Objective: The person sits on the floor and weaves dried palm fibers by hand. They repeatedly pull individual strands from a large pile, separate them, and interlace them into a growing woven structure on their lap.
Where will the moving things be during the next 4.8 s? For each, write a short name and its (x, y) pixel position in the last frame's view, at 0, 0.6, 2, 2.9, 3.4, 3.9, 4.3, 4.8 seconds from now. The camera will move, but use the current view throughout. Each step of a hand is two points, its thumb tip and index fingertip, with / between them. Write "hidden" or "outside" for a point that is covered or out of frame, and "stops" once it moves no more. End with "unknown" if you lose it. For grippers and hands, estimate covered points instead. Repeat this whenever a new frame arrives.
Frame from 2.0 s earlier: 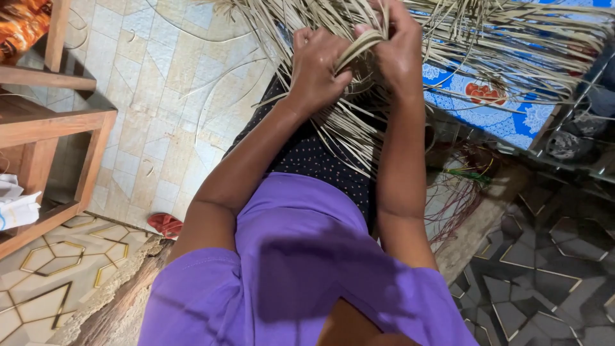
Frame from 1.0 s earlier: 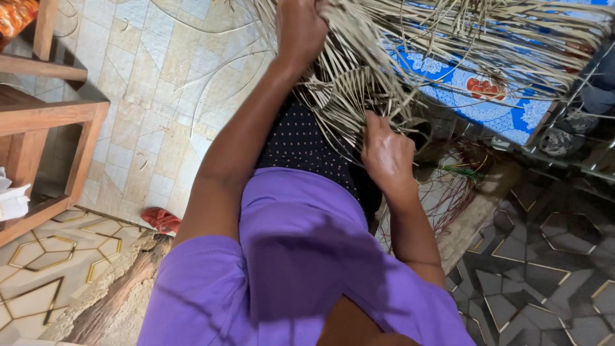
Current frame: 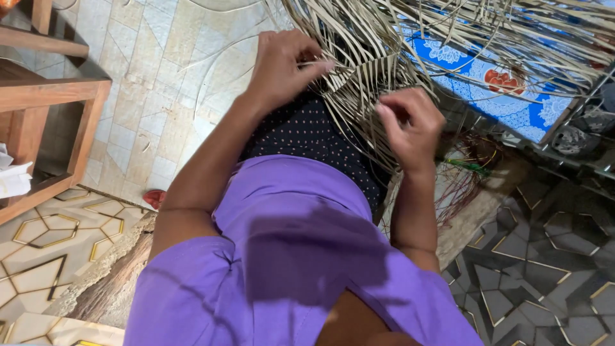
partly woven palm fiber bundle: (363, 75) (361, 56) (365, 83) (365, 83) (373, 93) (403, 79) stops
thin dried palm strand: (354, 82) (351, 105) (403, 92) (441, 99) (491, 61) (549, 37) hidden hidden
left hand: (332, 63)/(319, 60) (333, 54)/(340, 48) (301, 27)/(297, 38) outside outside (380, 39)/(385, 26) (361, 46)/(367, 39) (357, 47)/(365, 41)
right hand: (379, 101)/(381, 102) (344, 64)/(345, 64) (508, 111)/(484, 136) (495, 106)/(474, 127) (511, 67)/(505, 66) (591, 20)/(567, 39) (570, 31)/(566, 30) (575, 27)/(567, 24)

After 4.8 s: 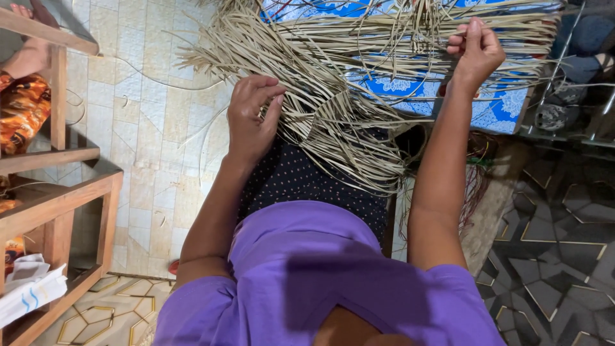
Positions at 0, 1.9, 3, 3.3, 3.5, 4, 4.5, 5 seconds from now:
long dried palm strand: hidden hidden (472, 23) (467, 28) (459, 31) (344, 94) (297, 101) (335, 114)
left hand: (280, 96)/(284, 89) (286, 102)/(290, 98) (298, 108)/(302, 103) (298, 108)/(303, 104) (295, 111)/(300, 107) (309, 140)/(318, 127) (241, 114)/(239, 112) (335, 119)/(329, 120)

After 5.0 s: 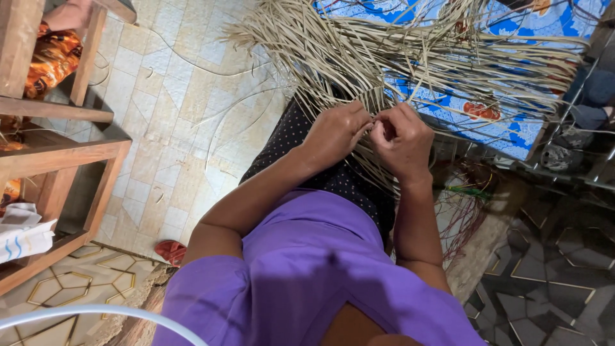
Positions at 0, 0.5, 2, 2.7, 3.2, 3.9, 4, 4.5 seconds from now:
long dried palm strand: (373, 121) (397, 117) (345, 124) (349, 125) (352, 138) (349, 125) (352, 123) (354, 111)
left hand: (371, 125)/(365, 125) (315, 135)/(316, 140) (342, 128)/(339, 128) (327, 147)/(327, 152) (332, 157)/(329, 164) (348, 128)/(344, 126) (348, 131)/(344, 132) (336, 132)/(337, 134)
right hand: (379, 122)/(378, 122) (516, 100)/(508, 99) (350, 126)/(346, 125) (368, 116)/(367, 98) (384, 122)/(375, 118) (355, 124)/(350, 123) (364, 122)/(359, 121) (383, 126)/(372, 125)

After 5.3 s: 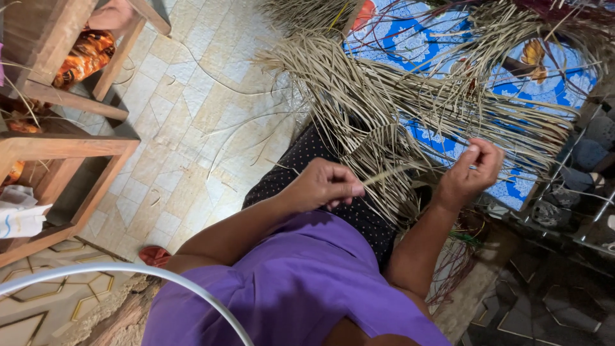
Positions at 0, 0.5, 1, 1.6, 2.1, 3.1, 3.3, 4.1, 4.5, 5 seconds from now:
long dried palm strand: (384, 175) (362, 164) (326, 118) (364, 167) (364, 159) (381, 150) (365, 162) (369, 162) (374, 167) (363, 142)
left hand: (363, 191)/(362, 193) (367, 157)/(363, 161) (241, 52)/(242, 51) (362, 168)/(355, 170) (344, 147)/(347, 137) (357, 155)/(352, 154) (367, 165)/(359, 164) (355, 160)/(357, 153) (354, 171)/(350, 172) (300, 138)/(298, 139)
right hand: (465, 148)/(460, 143) (363, 167)/(353, 172) (398, 170)/(388, 173) (369, 171)/(361, 171) (384, 169)/(374, 168) (392, 165)/(395, 150) (369, 165)/(365, 158) (380, 169)/(379, 169) (394, 169)/(393, 169) (438, 160)/(439, 160)

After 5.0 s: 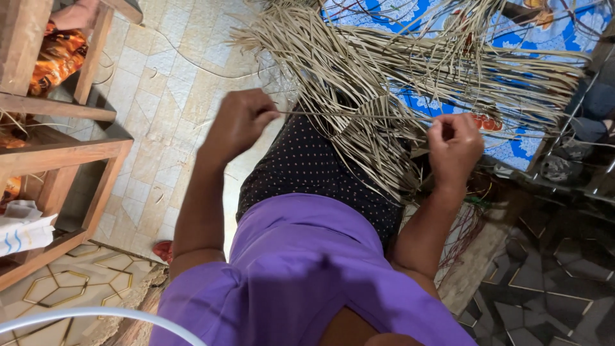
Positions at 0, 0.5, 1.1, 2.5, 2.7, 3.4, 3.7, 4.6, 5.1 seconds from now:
long dried palm strand: (351, 115) (348, 122) (327, 148) (373, 124) (370, 122) (375, 126) (378, 116) (373, 118) (339, 99)
left hand: (282, 120)/(279, 121) (288, 115)/(284, 118) (318, 83)/(320, 85) (377, 109)/(378, 111) (362, 90)/(361, 97) (344, 72)/(344, 81) (378, 98)/(372, 104) (365, 88)/(359, 96) (199, 13)/(197, 15)
right hand: (434, 125)/(435, 125) (456, 121)/(461, 113) (349, 156)/(351, 159) (374, 131)/(376, 129) (372, 138)/(371, 148) (417, 166)/(426, 152) (382, 123)/(379, 127) (381, 133)/(376, 138) (459, 167)/(449, 170)

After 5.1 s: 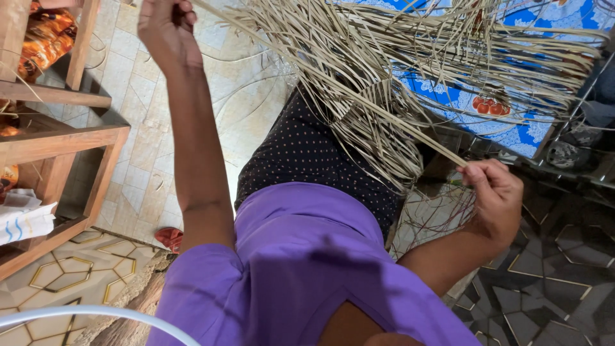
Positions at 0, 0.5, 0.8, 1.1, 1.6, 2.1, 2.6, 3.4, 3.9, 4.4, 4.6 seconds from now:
partly woven palm fiber bundle: (370, 96) (370, 96) (370, 96) (370, 96) (370, 96) (370, 96) (370, 96) (347, 98) stops
long dried palm strand: (341, 89) (357, 106) (352, 109) (338, 116) (369, 123) (346, 83) (342, 84) (353, 85) (358, 80) (332, 88) (331, 88)
left hand: outside (359, 110)/(356, 107) (318, 98)/(312, 107) (308, 112)/(307, 111) (359, 122)/(361, 121) (334, 89)/(335, 88) (333, 89)/(337, 92) (326, 94)/(333, 99) (326, 94)/(334, 101) (328, 95)/(331, 104) (328, 95)/(329, 105)
right hand: (467, 161)/(457, 164) (354, 109)/(353, 115) (389, 116)/(387, 119) (375, 119)/(378, 122) (379, 122)/(381, 126) (357, 77)/(362, 81) (352, 78)/(358, 82) (351, 99)/(344, 95) (340, 106)/(344, 109) (334, 81)/(331, 89) (332, 81)/(330, 90)

